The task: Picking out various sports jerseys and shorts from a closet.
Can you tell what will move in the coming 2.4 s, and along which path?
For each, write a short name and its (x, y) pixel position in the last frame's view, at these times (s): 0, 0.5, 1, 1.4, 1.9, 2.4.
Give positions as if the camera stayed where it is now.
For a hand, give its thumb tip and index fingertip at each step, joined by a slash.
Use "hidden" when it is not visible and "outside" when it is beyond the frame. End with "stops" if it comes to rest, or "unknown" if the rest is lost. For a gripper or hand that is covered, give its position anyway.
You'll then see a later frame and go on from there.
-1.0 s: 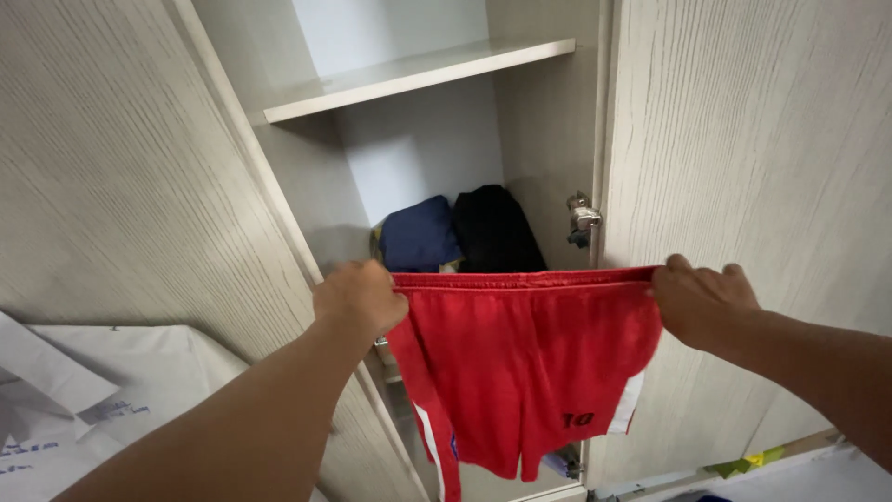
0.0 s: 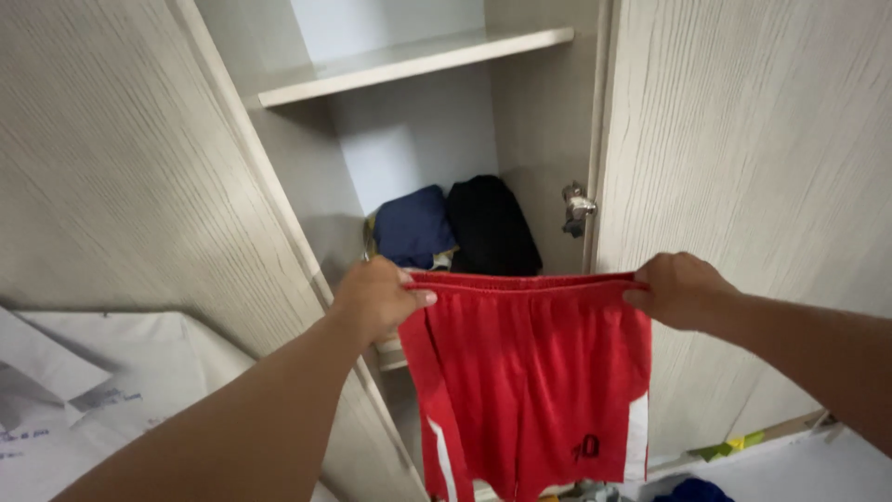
red sports shorts: (530, 379) (506, 383) (490, 420) (488, 401) (515, 416) (514, 410)
left hand: (432, 298)/(407, 299) (401, 336)/(396, 321) (391, 363)/(382, 337) (395, 354)/(376, 356) (474, 325)/(476, 328) (487, 320)/(482, 320)
right hand: (629, 295)/(640, 300) (595, 318)/(603, 305) (583, 334)/(602, 329) (573, 318)/(576, 315) (507, 323)/(501, 318) (506, 329)/(495, 307)

